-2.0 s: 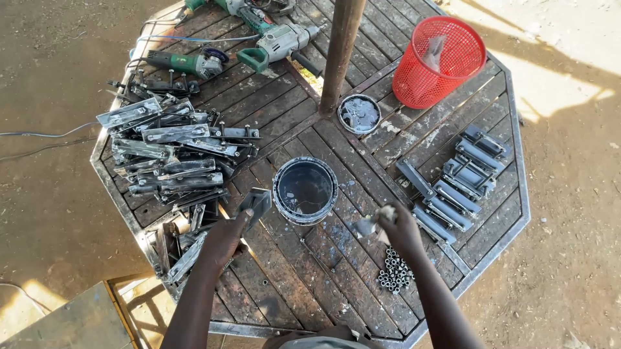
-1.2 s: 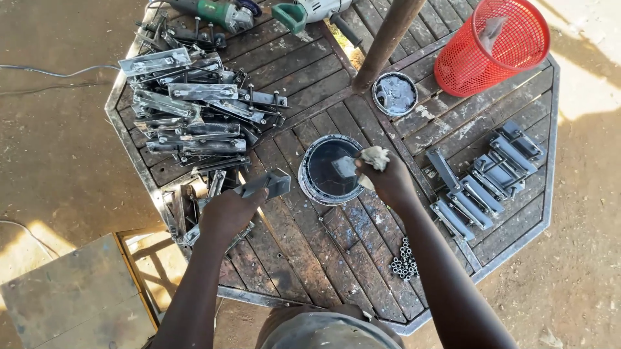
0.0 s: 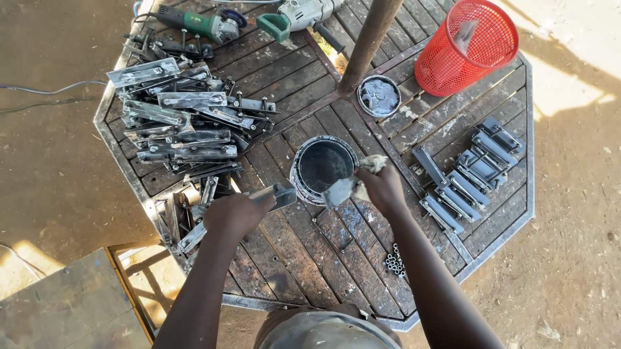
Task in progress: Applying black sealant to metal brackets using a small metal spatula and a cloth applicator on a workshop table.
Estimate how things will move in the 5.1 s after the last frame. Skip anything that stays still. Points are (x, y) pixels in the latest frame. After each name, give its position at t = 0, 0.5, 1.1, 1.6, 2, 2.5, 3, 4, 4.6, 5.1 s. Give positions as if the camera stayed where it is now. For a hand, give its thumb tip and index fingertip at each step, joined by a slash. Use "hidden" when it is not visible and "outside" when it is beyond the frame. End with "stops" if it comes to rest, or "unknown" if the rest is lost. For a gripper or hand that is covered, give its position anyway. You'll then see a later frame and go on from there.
paint brush with rag-wrapped handle: (353, 181) outside outside outside outside outside outside outside outside outside
grey metal angle bracket: (272, 199) (292, 213) (297, 215) (311, 212) (326, 208) (333, 216) (340, 203) (350, 197) (342, 207) (329, 218)
left hand: (280, 200)/(244, 220) (305, 203)/(267, 209) (315, 206)/(269, 213) (327, 210)/(277, 201) (331, 223)/(285, 209) (332, 240)/(297, 221) (341, 237)/(305, 207) (364, 221)/(319, 189) (352, 215)/(307, 198) (337, 224)/(295, 224)
right hand: (357, 173)/(362, 185) (345, 212)/(346, 204) (364, 221)/(360, 216) (361, 235)/(360, 221) (414, 221)/(410, 216) (435, 221)/(427, 224) (446, 218)/(444, 217) (439, 236)/(444, 234) (411, 242)/(412, 244) (414, 237)/(415, 237)

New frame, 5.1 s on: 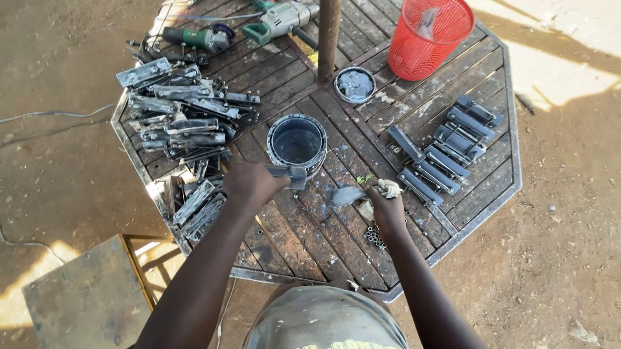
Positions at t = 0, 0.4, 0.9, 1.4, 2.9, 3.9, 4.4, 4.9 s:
paint brush with rag-wrapped handle: (363, 194) (346, 209) (361, 213) stops
grey metal angle bracket: (286, 175) (257, 219) (257, 216) (253, 212) (278, 187) (287, 183) (300, 190) (344, 221)
metal strip with two bolts: (310, 205) (310, 205) (310, 205) (303, 200) (287, 178) (285, 179) (298, 184) (344, 215)
left hand: (291, 177)/(259, 184) (244, 193)/(248, 232) (226, 208)/(257, 234) (224, 203)/(251, 228) (247, 168)/(266, 203) (262, 166)/(275, 199) (276, 172)/(290, 207) (322, 192)/(338, 233)
right hand: (367, 191)/(369, 191) (355, 204)/(352, 207) (311, 220)/(317, 217) (308, 215)/(313, 208) (288, 189)/(280, 187) (282, 187)/(287, 186) (280, 200)/(294, 176) (345, 215)/(354, 203)

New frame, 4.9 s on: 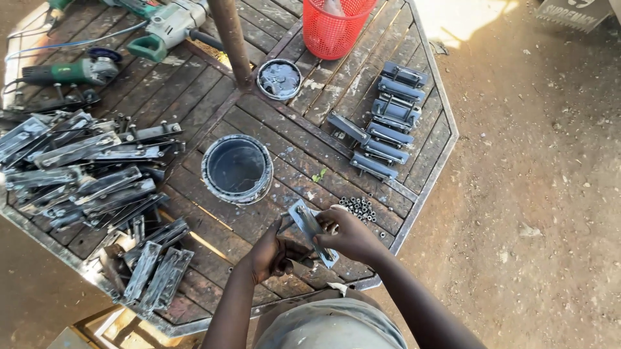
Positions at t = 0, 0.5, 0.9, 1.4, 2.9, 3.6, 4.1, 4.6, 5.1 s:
paint brush with rag-wrapped handle: (336, 211) (336, 211) (336, 211) (336, 211) (263, 257) (180, 301) stops
grey metal angle bracket: (312, 233) (333, 171) (331, 133) (337, 142) stops
metal strip with two bolts: (310, 229) (335, 166) (331, 130) (335, 140) stops
metal angle bracket with holes: (142, 270) (142, 270) (142, 270) (142, 270) (115, 272) (172, 235) (177, 238) (178, 231) (181, 245)
dark metal strip with two bolts: hidden hidden hidden hidden hidden (207, 224) (188, 230) (176, 255) (169, 235)
left hand: (281, 217)/(310, 253) (282, 221)/(297, 233) (280, 237)/(286, 247) (273, 241)/(279, 251) (118, 277)/(122, 275) (161, 223)/(168, 230) (160, 237)/(166, 236) (141, 261)/(149, 255) (151, 249)/(166, 248)
right hand: (312, 241)/(316, 221) (346, 173)/(348, 166) (335, 141)/(344, 124) (322, 211)/(322, 197) (275, 243)/(285, 231) (193, 244)/(190, 242) (164, 251)/(177, 235) (161, 256)/(177, 234) (144, 232)/(178, 214)

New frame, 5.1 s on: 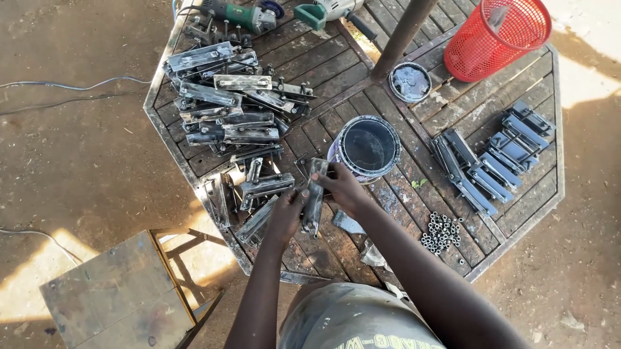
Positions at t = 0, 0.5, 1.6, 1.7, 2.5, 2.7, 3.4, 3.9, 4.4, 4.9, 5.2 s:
paint brush with rag-wrapped handle: (359, 236) (359, 236) (384, 210) (397, 203) (383, 117) (397, 108) (440, 139) (471, 107) (486, 108) (540, 121) (619, 150)
metal angle bracket with holes: (313, 196) (317, 191) (308, 210) (308, 208) (300, 173) (296, 167) (294, 172) (337, 144) (353, 138) (365, 143) (380, 151)
dark metal strip with two bolts: (296, 184) (319, 170) stops
left hand: (304, 189)/(308, 194) (320, 208)/(314, 210) (292, 216)/(290, 225) (292, 212)/(288, 217) (287, 183)/(290, 197) (284, 176)/(269, 182) (277, 176)/(275, 177) (325, 153)/(322, 145) (335, 143)/(342, 145) (355, 148)/(349, 143) (379, 151)/(364, 145)
right hand: (307, 172)/(320, 168) (335, 168)/(335, 177) (375, 227)/(377, 215) (383, 209)/(379, 198) (361, 138)/(368, 127) (376, 132)/(383, 130) (428, 145)/(422, 147) (401, 126)/(399, 122) (413, 125)/(418, 120) (428, 127)/(439, 120) (440, 137)/(453, 128)

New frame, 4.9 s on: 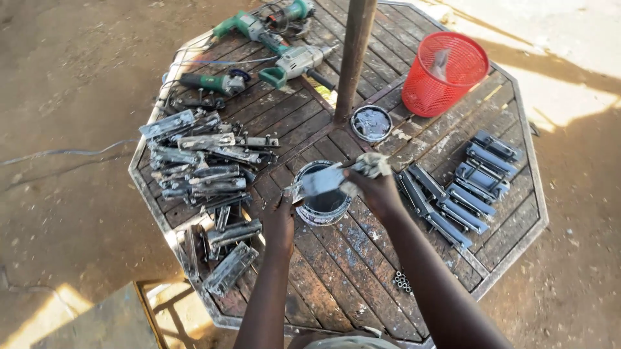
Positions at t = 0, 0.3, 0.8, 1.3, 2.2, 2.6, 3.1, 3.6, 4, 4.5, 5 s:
paint brush with rag-wrapped handle: (343, 174) (352, 183) (360, 196) (384, 177) (339, 179) (360, 188) (359, 175) (388, 164) (392, 168) (353, 178) (353, 178)
metal angle bracket with holes: (303, 188) (314, 195) (317, 189) (313, 199) (276, 210) (295, 210) (321, 195) (322, 193) (319, 195) (344, 208) (346, 205)
left hand: (288, 194)/(288, 189) (304, 196)/(298, 190) (291, 211)/(289, 205) (287, 215)/(289, 213) (261, 226)/(261, 224) (278, 228)/(276, 224) (304, 205)/(304, 201) (301, 206)/(301, 202) (295, 212)/(298, 208) (317, 213)/(322, 209) (320, 208)/(327, 212)
right hand: (337, 172)/(348, 166) (343, 182)/(356, 172) (359, 202)/(362, 201) (381, 175)/(384, 173) (344, 175)/(346, 179) (361, 182)/(363, 182) (361, 175)/(363, 165) (388, 163)/(392, 154) (392, 167)/(396, 160) (362, 167)/(363, 160) (360, 170)/(359, 164)

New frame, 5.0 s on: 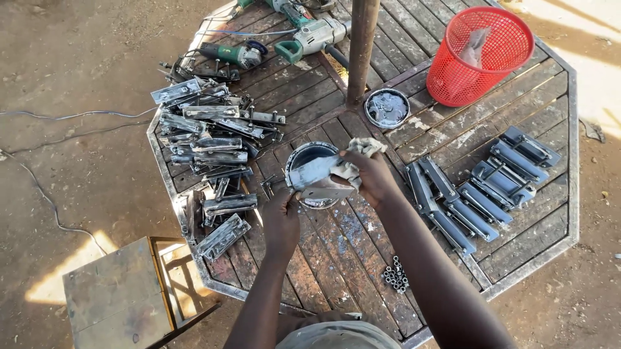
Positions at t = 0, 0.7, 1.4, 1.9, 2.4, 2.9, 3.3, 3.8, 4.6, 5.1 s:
paint brush with rag-wrapped handle: (335, 163) (370, 171) (372, 170) (379, 173) (332, 154) (399, 179) (343, 190) (392, 175) (379, 202) (329, 209)
metal angle bracket with holes: (323, 190) (310, 184) (310, 182) (314, 186) (334, 196) (312, 201) (314, 203) (316, 196) (304, 215) (313, 212)
left hand: (295, 190)/(302, 194) (282, 191)/(287, 189) (283, 191)/(290, 187) (284, 192)/(291, 187) (309, 197)/(311, 195) (282, 212)/(286, 209) (294, 206)/(299, 205) (288, 204)/(286, 199) (290, 212)/(293, 212) (313, 224)/(310, 224)
right hand: (341, 155)/(346, 149) (370, 163)/(377, 160) (378, 163)/(387, 162) (378, 163)/(382, 161) (332, 155)/(334, 148) (400, 172)/(404, 174) (343, 186)/(341, 180) (390, 174)/(397, 167) (368, 216)/(370, 200) (334, 210)/(319, 207)

